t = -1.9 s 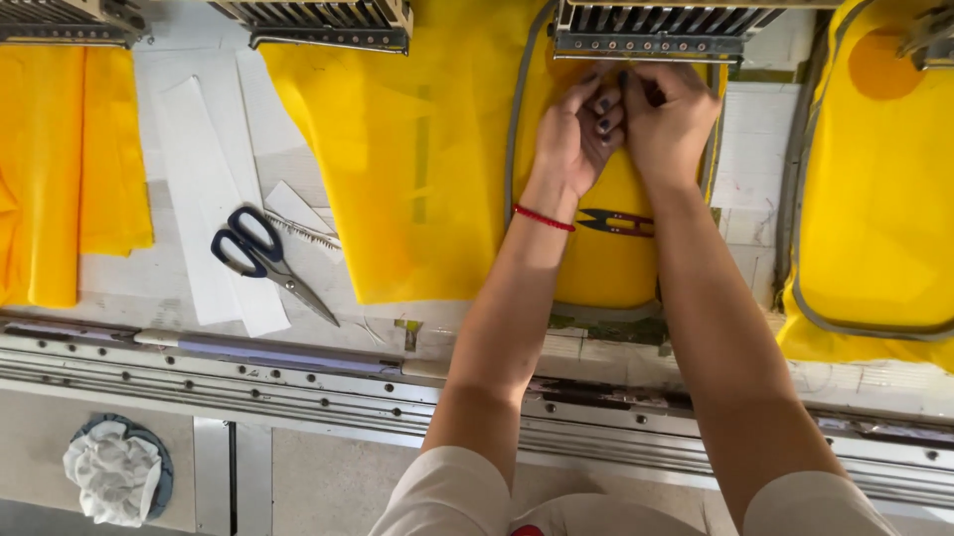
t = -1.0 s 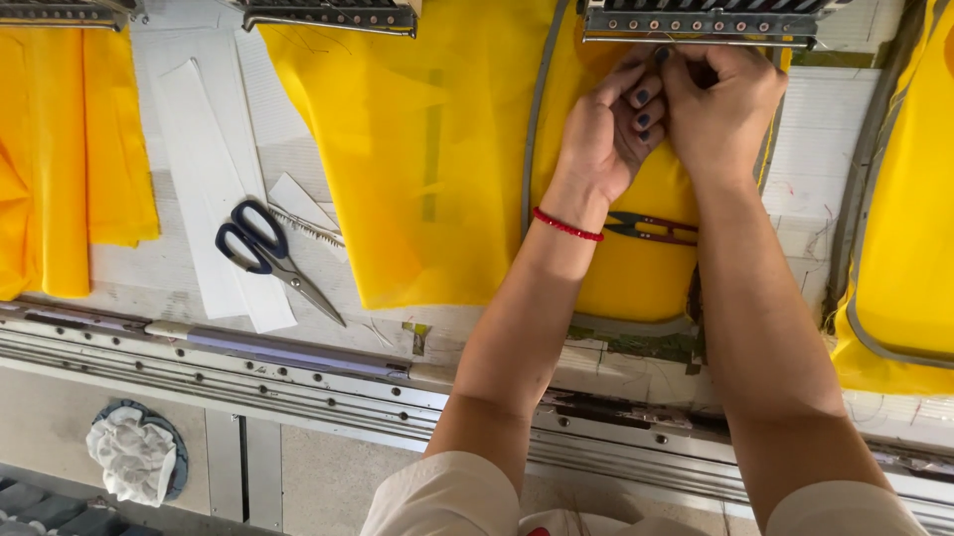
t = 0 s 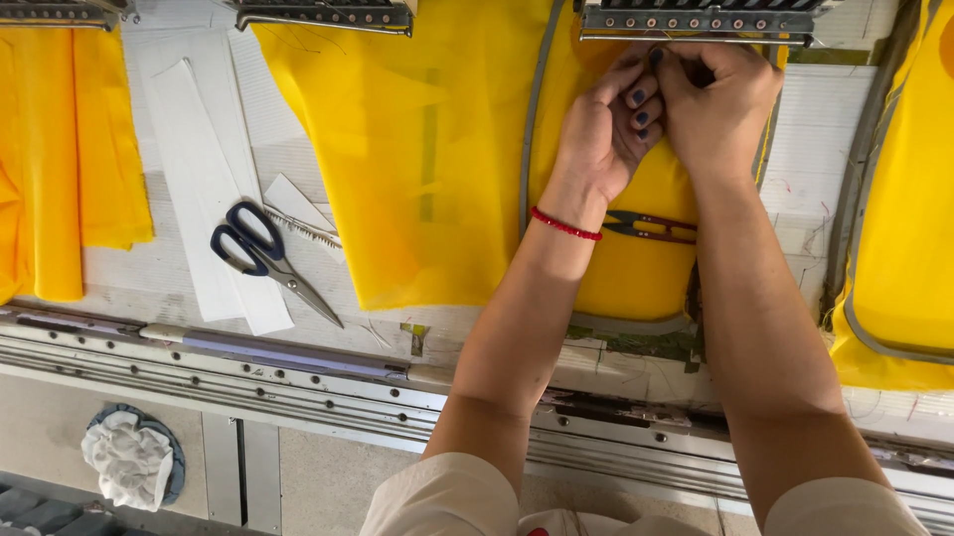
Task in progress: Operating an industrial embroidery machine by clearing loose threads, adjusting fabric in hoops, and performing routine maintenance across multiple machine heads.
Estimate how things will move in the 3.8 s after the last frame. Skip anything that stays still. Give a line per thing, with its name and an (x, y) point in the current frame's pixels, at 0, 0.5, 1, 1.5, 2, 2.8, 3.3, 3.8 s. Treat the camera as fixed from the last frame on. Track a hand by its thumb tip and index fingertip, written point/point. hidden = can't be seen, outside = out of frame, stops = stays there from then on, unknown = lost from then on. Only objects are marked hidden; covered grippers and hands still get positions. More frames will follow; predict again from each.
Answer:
red and black thread snips with brown strap: (650, 226) (650, 226) (650, 226) (650, 226) (773, 251) hidden hidden hidden
left hand: (640, 66)/(646, 60) (642, 66)/(648, 55) (645, 18)/(624, 47) outside outside unknown
right hand: (669, 56)/(662, 56) (674, 54)/(669, 67) (667, 27)/(671, 38) (662, 85)/(663, 33) (763, 227)/(747, 192) unknown

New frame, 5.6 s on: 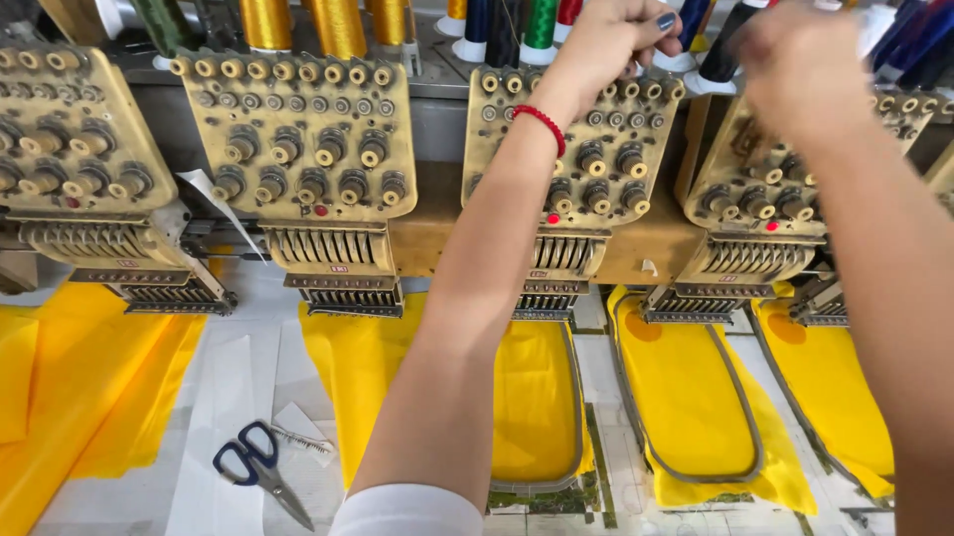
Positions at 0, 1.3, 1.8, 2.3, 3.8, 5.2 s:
red and black thread snips with brown strap: hidden (708, 46) (687, 241) (668, 406) outside (540, 327)
left hand: (664, 27)/(677, 37) (667, 45)/(656, 59) unknown
right hand: (774, 75)/(751, 67) (700, 51)/(705, 51) (698, 55)/(696, 54) (671, 404)/(659, 389) (609, 518)/(604, 510) (544, 341)/(540, 318)

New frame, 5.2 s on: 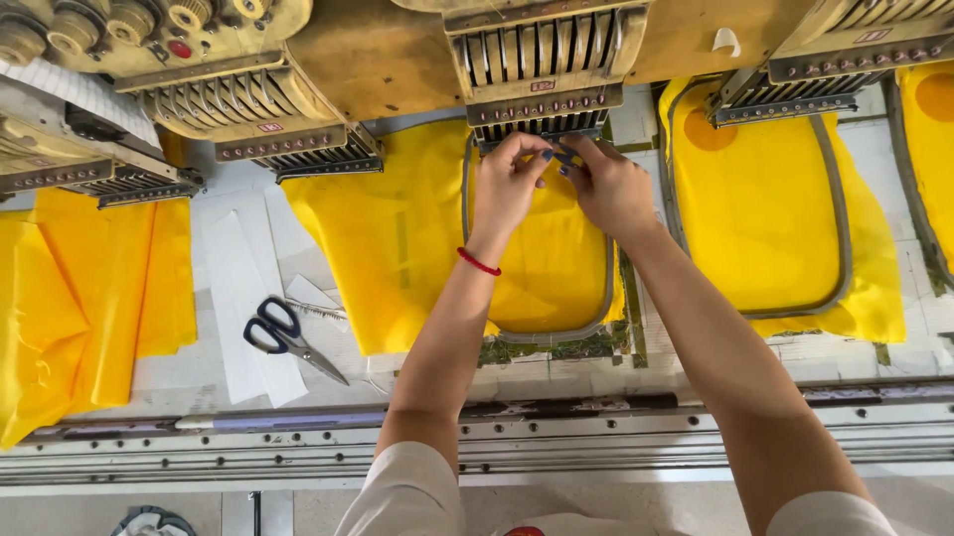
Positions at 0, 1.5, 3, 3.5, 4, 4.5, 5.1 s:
red and black thread snips with brown strap: (565, 153) (580, 163) (626, 193) (655, 189) (638, 229) (631, 331) (647, 293)
left hand: (544, 156)/(551, 152) (551, 202)/(556, 182) (559, 157)/(560, 141) (587, 155)/(586, 157) (616, 331)/(616, 330) (558, 238)/(574, 236) (573, 226)/(574, 210)
right hand: (571, 171)/(565, 140) (583, 175)/(572, 148) (606, 197)/(621, 180) (637, 175)/(629, 192) (620, 228)/(598, 216) (618, 341)/(605, 325) (599, 298)/(585, 301)

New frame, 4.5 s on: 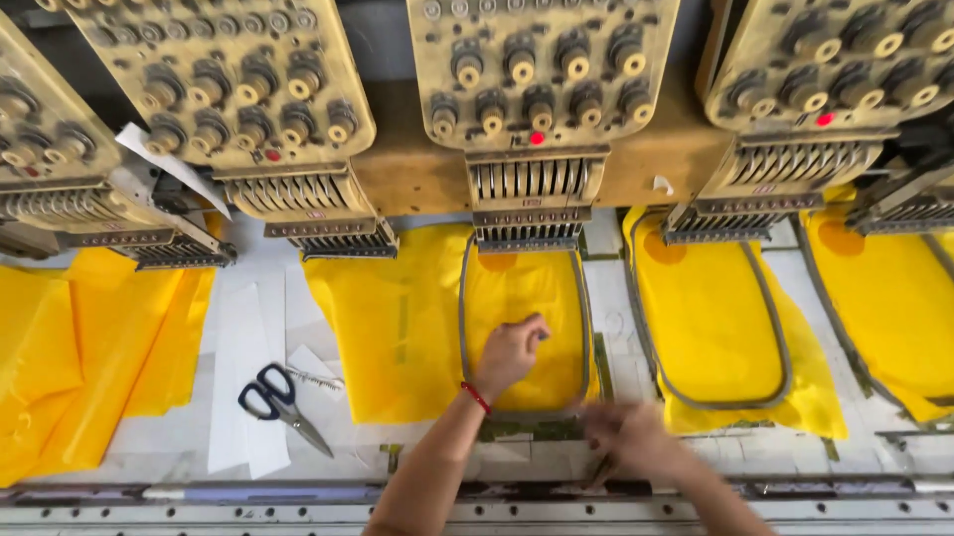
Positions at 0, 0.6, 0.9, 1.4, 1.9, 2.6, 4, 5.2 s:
red and black thread snips with brown strap: (599, 432) (612, 397) (611, 431) (631, 365) (603, 369) (578, 328) stops
loose dark thread strand: hidden hidden hidden (591, 350) (570, 350) (540, 381) stops
left hand: (534, 342)/(548, 341) (547, 331)/(549, 319) (551, 279)/(561, 274) (571, 364)/(578, 361) (564, 348)/(565, 343) (557, 304)/(557, 298) (547, 274)/(548, 273) (541, 273)/(536, 280)
right hand: (587, 441)/(575, 426) (570, 399)/(558, 401) (560, 475)/(544, 486) (597, 388)/(587, 376) (599, 377)/(596, 371) (573, 328)/(569, 321) (573, 272)/(570, 269) (571, 276)/(576, 282)

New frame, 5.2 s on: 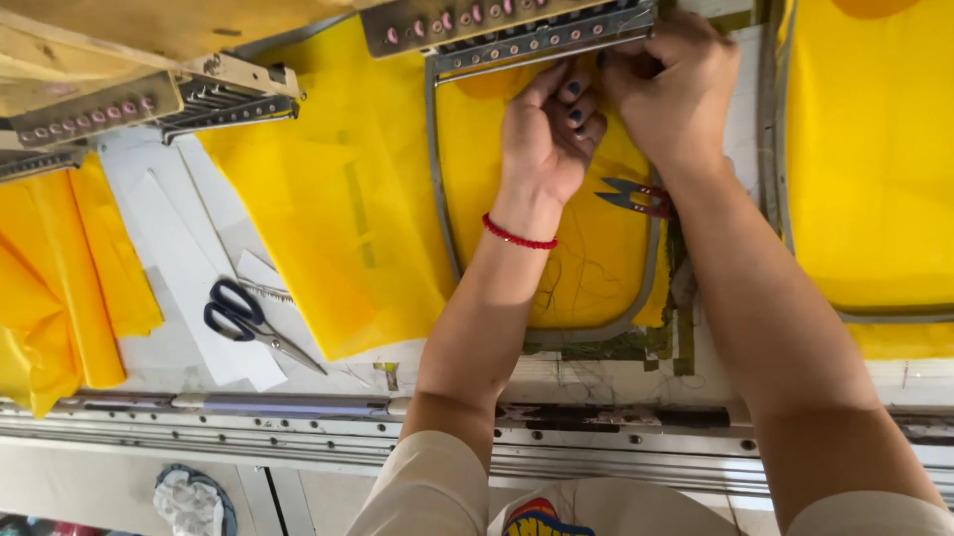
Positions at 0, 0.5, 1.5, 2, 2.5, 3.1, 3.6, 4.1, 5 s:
red and black thread snips with brown strap: (637, 198) (637, 198) (637, 198) (637, 198) (637, 198) (637, 198) (667, 217) (751, 406) outside
loose dark thread strand: (566, 280) (566, 280) (566, 280) (566, 280) (566, 280) (566, 280) (566, 280) (566, 280) (744, 528)
left hand: (566, 69)/(556, 88) (569, 67)/(565, 81) (571, 64)/(567, 76) (571, 64)/(567, 77) (590, 51)/(576, 68) (586, 46)/(588, 49) (572, 2)/outside (594, 182)/(606, 136) outside
right hand: (630, 65)/(638, 79) (626, 62)/(633, 81) (627, 58)/(637, 80) (623, 52)/(635, 76) (622, 41)/(644, 65) (638, 77)/(613, 59) (677, 238)/(674, 208) (748, 415)/(758, 396) outside

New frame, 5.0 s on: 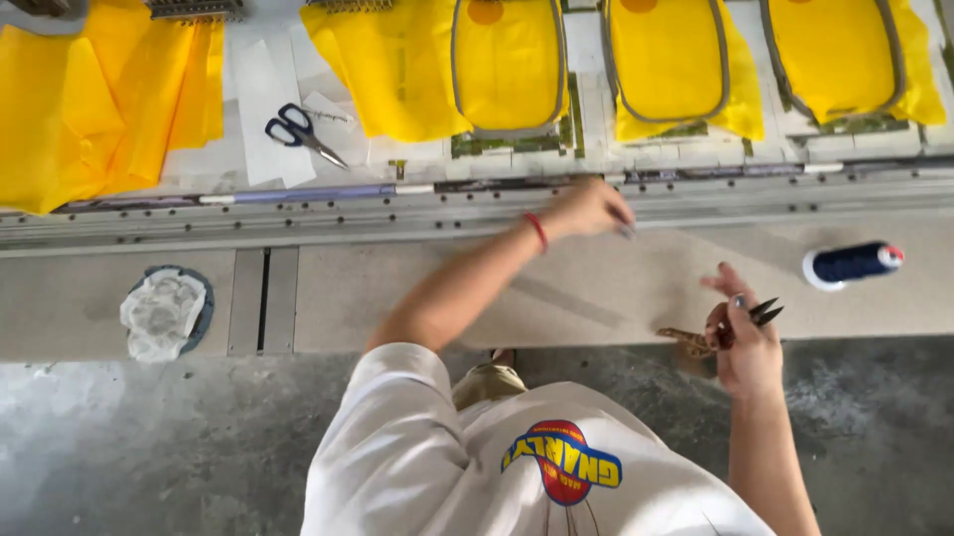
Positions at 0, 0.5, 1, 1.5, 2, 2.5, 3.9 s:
red and black thread snips with brown strap: (750, 319) outside hidden hidden hidden hidden (755, 96)
navy blue thread cone: (853, 264) (853, 264) (853, 264) (866, 282) outside outside hidden
left hand: (618, 229)/(629, 219) (736, 363)/(739, 363) (672, 275)/(674, 276) (661, 243)/(651, 200) outside outside (650, 26)/(655, 14)
right hand: (736, 296)/(719, 270) outside unknown

